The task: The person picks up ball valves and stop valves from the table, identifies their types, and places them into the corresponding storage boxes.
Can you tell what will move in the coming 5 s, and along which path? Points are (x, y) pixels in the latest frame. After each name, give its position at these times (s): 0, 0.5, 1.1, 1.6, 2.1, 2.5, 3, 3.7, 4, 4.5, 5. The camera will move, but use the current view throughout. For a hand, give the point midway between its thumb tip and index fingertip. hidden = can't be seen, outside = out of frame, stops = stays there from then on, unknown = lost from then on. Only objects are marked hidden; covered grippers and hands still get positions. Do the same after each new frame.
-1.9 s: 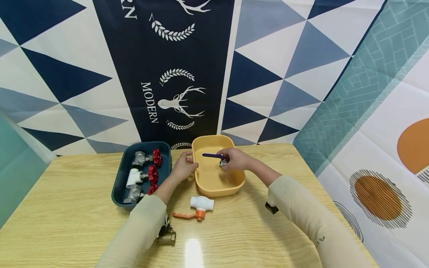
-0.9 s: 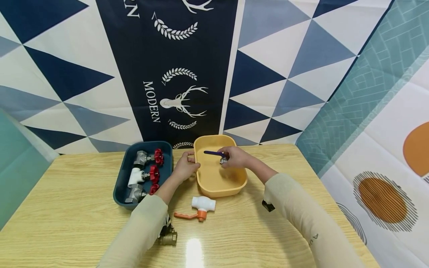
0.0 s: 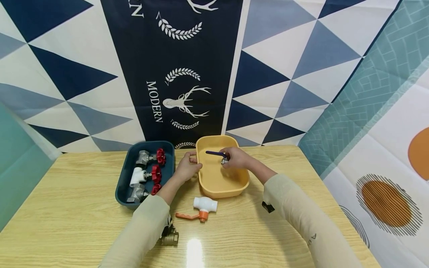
right hand: (228, 161) (228, 159) (227, 159) (226, 157) (226, 156) stops

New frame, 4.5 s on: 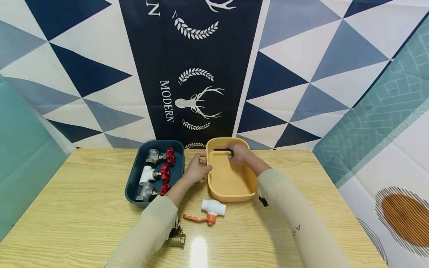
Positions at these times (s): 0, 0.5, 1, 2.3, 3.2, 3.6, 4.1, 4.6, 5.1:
right hand: (236, 155) (235, 155) (235, 155) (234, 153) (235, 154) (237, 155) (237, 160) (239, 166) (242, 172)

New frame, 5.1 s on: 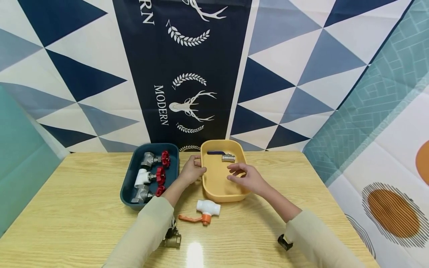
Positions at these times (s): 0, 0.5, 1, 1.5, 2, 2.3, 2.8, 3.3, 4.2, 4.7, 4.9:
right hand: (235, 172) (230, 179) (225, 187) (224, 192) (221, 201) (218, 205) (214, 210) (212, 213) (210, 212) (205, 212) (204, 212)

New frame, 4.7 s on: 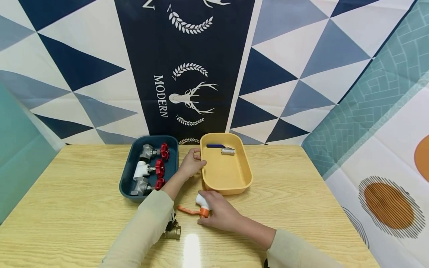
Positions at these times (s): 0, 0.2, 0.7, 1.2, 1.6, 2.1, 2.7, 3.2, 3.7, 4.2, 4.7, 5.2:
white ball valve with orange lever: (204, 206) (203, 207) (202, 207) (203, 209) (206, 208) (208, 208) (215, 203) (219, 203) (223, 198) (227, 195) (229, 191) (230, 187)
right hand: (205, 206) (205, 205) (203, 207) (203, 210) (206, 208) (209, 208) (215, 203) (219, 202) (223, 198) (226, 194) (228, 190) (231, 186)

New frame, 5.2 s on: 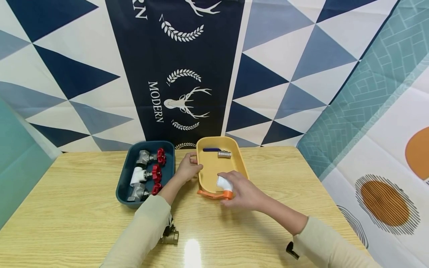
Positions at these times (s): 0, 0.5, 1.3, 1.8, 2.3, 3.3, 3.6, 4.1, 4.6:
white ball valve with orange lever: (226, 189) (227, 186) (230, 182) (230, 178) (231, 176) (231, 170) (230, 169) (230, 167) (229, 165)
right hand: (226, 188) (228, 185) (231, 181) (231, 178) (232, 176) (232, 169) (233, 168) (233, 166) (232, 163)

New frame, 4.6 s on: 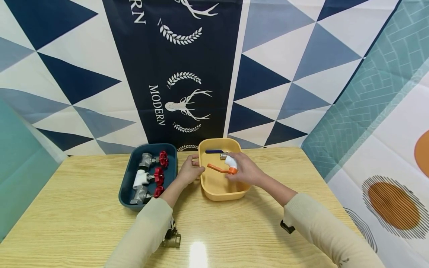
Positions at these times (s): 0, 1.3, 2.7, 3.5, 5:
white ball valve with orange lever: (231, 167) (229, 164) (225, 162) (224, 163) (222, 164)

